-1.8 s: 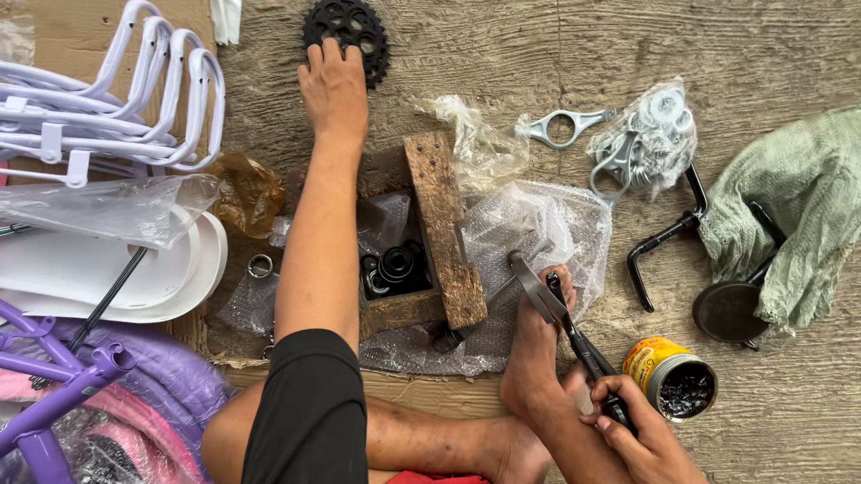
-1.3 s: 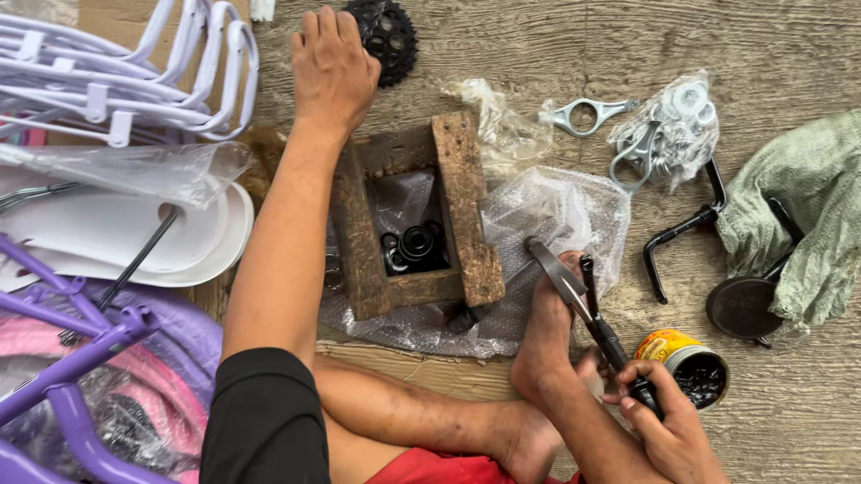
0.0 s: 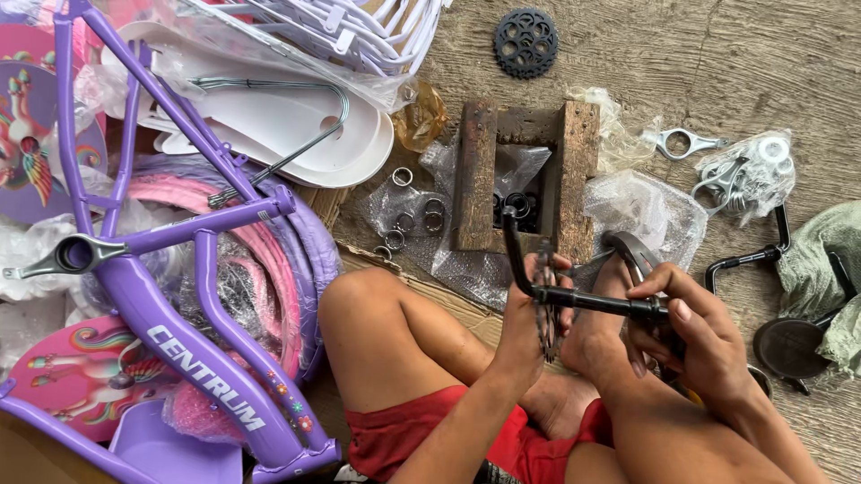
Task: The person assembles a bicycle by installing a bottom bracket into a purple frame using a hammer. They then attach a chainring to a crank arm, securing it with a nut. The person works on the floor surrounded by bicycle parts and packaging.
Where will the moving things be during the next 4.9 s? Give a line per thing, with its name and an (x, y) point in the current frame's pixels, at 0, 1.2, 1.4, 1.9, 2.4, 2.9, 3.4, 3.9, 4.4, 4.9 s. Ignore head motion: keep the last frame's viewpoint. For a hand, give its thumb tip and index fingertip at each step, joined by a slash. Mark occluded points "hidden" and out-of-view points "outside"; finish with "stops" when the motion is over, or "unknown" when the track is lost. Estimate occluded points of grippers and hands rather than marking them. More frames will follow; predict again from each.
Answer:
black one-piece crank arm: (592, 301) (656, 333) (614, 329) (560, 290) (559, 298) (550, 307) (552, 315) (550, 320) (536, 368) (550, 414)
black toothed chainring: (546, 302) (668, 307) (644, 304) (594, 273) (586, 275) (587, 274) (579, 281) (595, 274) (584, 306) (555, 370)
left hand: (550, 270)/(566, 270) (657, 316)/(681, 280) (665, 306)/(684, 311) (584, 263)/(608, 280) (590, 276)/(601, 289) (583, 283)/(592, 306) (608, 317)/(607, 317) (595, 325)/(593, 339) (572, 440)/(572, 441) (592, 474)/outside
right hand: (685, 303)/(637, 297) (634, 318)/(612, 329) (619, 311)/(599, 317) (620, 307)/(604, 310) (595, 317)/(597, 333) (588, 328)/(595, 348) (590, 322)/(606, 347) (596, 319)/(614, 335) (588, 346)/(606, 351) (597, 377)/(606, 377)

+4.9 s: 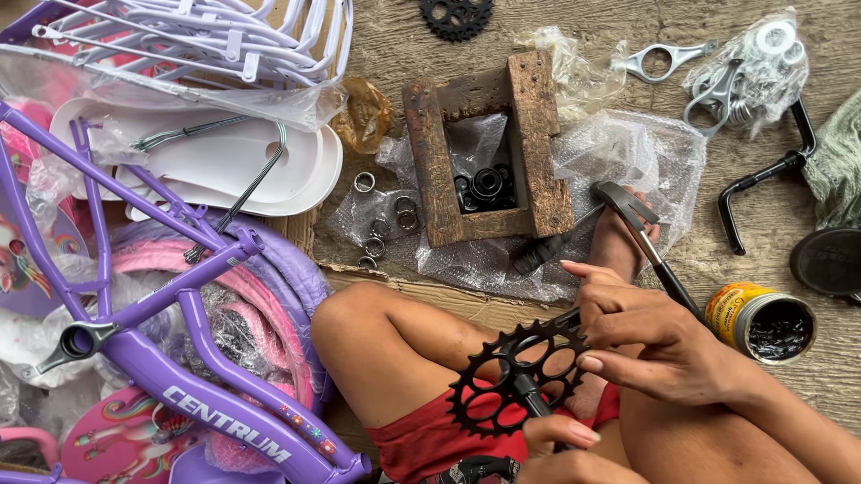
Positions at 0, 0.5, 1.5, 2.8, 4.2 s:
black one-piece crank arm: (541, 410) (542, 400) (503, 327) (610, 286) (664, 297)
black toothed chainring: (519, 378) (525, 371) (497, 307) (574, 276) (612, 287)
left hand: (591, 470)/(598, 478) (622, 480)/outside (499, 317)/(535, 324) (602, 275)/(599, 256) (484, 175)/(489, 170)
right hand: (584, 362)/(596, 358) (587, 360)/(606, 355) (581, 287)/(560, 273) (620, 301)/(616, 274) (633, 308)/(643, 281)

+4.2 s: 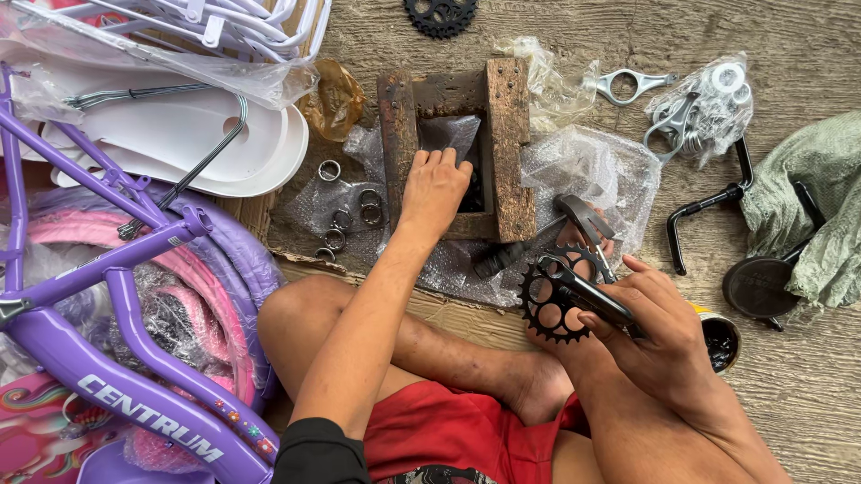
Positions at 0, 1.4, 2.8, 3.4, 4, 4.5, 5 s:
black one-piece crank arm: (612, 309) (620, 315) (612, 319) (614, 317) (606, 311) (610, 316) (590, 320)
thin dark metal washer: hidden hidden hidden hidden (446, 186) (555, 279) (583, 315)
left hand: (452, 176)/(457, 172) (451, 167)/(454, 157) (454, 196)/(454, 200) (463, 184)/(460, 183) (454, 188)/(453, 178) (547, 279)/(585, 250) (578, 328)/(583, 279)
right hand: (583, 318)/(594, 293) (598, 324)/(610, 299) (594, 330)/(602, 305) (594, 326)/(604, 303) (590, 325)/(597, 303) (584, 326)/(591, 300) (573, 336)/(579, 300)

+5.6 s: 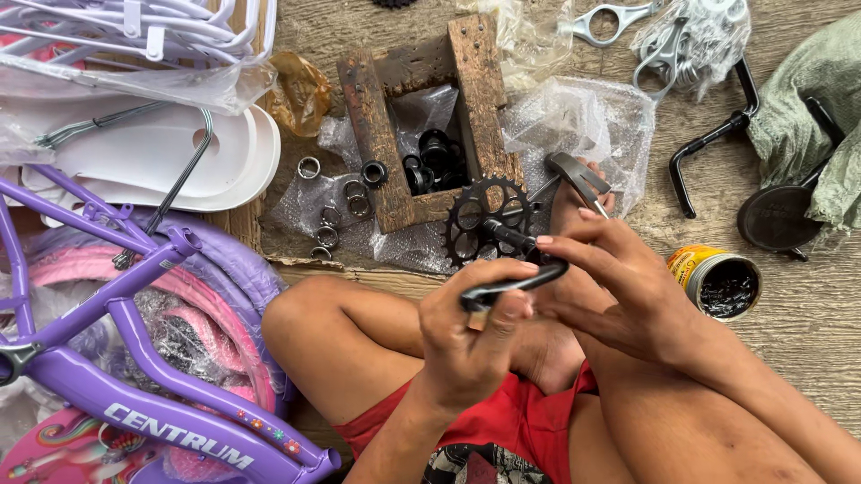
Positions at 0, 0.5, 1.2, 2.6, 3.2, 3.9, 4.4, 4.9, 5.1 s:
black one-piece crank arm: (535, 253) (524, 264) (558, 256) (533, 283) (513, 275) (507, 292) (521, 289) (511, 287) (512, 285)
black toothed chainring: (490, 226) (508, 247) (532, 264) (503, 260) (478, 240) (487, 261) (497, 256) (487, 257) (488, 256)
black round cone nut: (374, 172) (374, 172) (375, 171) (556, 281) (524, 270) (495, 258) (505, 258) (496, 257) (497, 255)
left hand: (519, 292)/(523, 270) (452, 256)/(493, 262) (403, 190)/(375, 156) (517, 284)/(531, 268) (465, 271)/(499, 269) (406, 291)/(477, 294) (427, 281)/(493, 288) stops
right hand: (551, 312)/(549, 237) (536, 294)/(529, 245) (558, 277)/(558, 246) (543, 300)/(533, 264) (532, 296)/(521, 240) (516, 288)/(509, 244) (514, 290)/(496, 237) (513, 279)/(494, 234) (501, 273)/(499, 232)

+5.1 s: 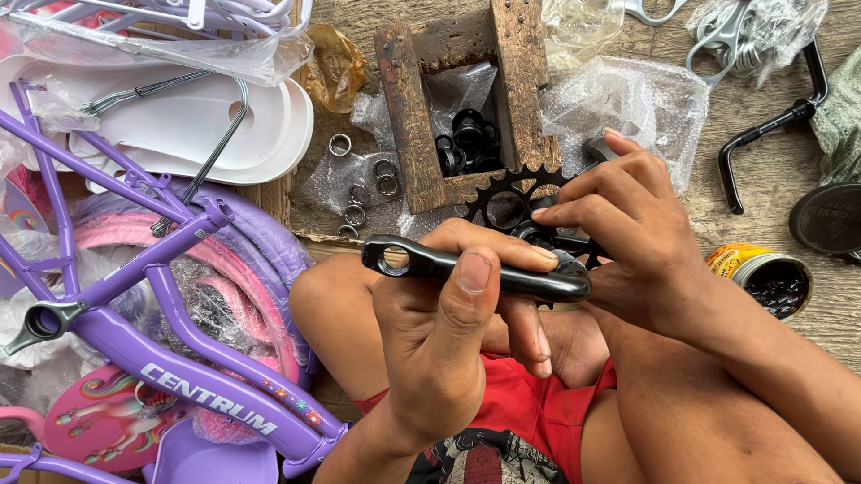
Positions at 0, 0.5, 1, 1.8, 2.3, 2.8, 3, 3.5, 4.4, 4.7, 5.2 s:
black one-piece crank arm: (560, 266) (540, 271) (539, 268) (535, 266) (475, 277) (460, 303) (458, 333) (462, 333) (463, 334) (462, 336) (474, 341)
black toothed chainring: (535, 234) (517, 241) (519, 240) (522, 238) (499, 262) (487, 282) (490, 296) (493, 293) (496, 290) (498, 287) (502, 294)
black round cone nut: (535, 238) (518, 243) (520, 244) (521, 238) (495, 262) (481, 288) (484, 307) (488, 303) (487, 298) (488, 294) (499, 307)
left hand: (472, 257)/(532, 270) (446, 251)/(512, 264) (449, 248)/(510, 261) (430, 249)/(495, 262) (463, 298)/(453, 246) (491, 316)/(482, 263) (479, 337)/(489, 283) (484, 327)/(476, 282) (494, 329)/(456, 297) (498, 315)/(463, 290) (509, 322)/(492, 288)
right hand: (537, 257)/(539, 214) (548, 306)/(563, 221) (541, 309)/(575, 250) (562, 286)/(579, 179) (566, 281)/(574, 273) (560, 294)/(555, 274) (560, 297)/(554, 280) (563, 293)/(556, 276) (566, 290)/(564, 272) stops

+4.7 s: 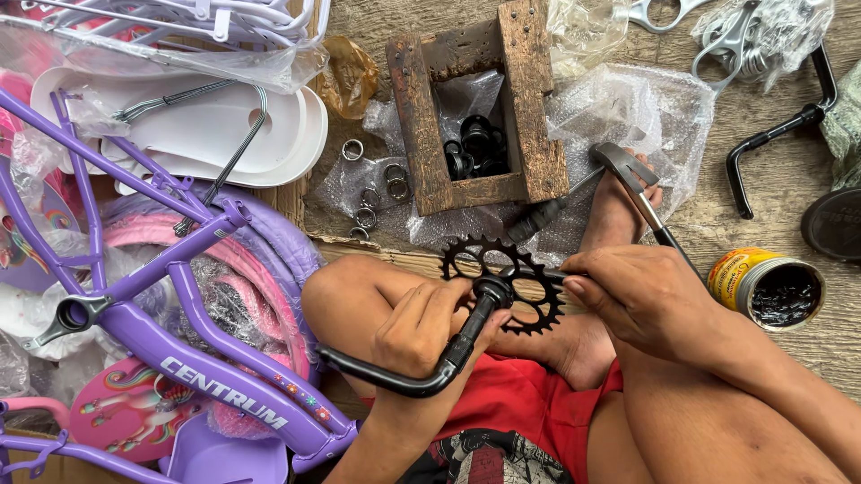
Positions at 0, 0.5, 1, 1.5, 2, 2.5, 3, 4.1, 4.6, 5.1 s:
black one-piece crank arm: (468, 333) (479, 339) (481, 333) (478, 334) (475, 332) (473, 329) (480, 327) (481, 328) (482, 310) (486, 320)
black toothed chainring: (503, 286) (507, 293) (509, 289) (506, 288) (504, 286) (503, 284) (512, 285) (511, 284) (513, 268) (515, 277)
black round cone nut: (492, 292) (503, 303) (504, 295) (498, 294) (495, 290) (495, 287) (506, 289) (502, 290) (505, 273) (509, 283)
left hand: (501, 312)/(468, 287) (512, 318)/(496, 285) (510, 311)/(483, 281) (512, 311)/(480, 282) (511, 314)/(474, 287) (515, 312)/(472, 277) (503, 310)/(507, 273) (528, 307)/(479, 277) (501, 294)/(480, 261) (500, 305)/(501, 273)
right hand: (571, 286)/(569, 270) (575, 286)/(573, 273) (578, 283)/(574, 268) (574, 280)/(571, 266) (571, 283)/(569, 265) (573, 281)/(573, 263) (575, 280)/(579, 269) (577, 275)/(576, 266) (585, 267)/(585, 259) (583, 271)/(587, 264)

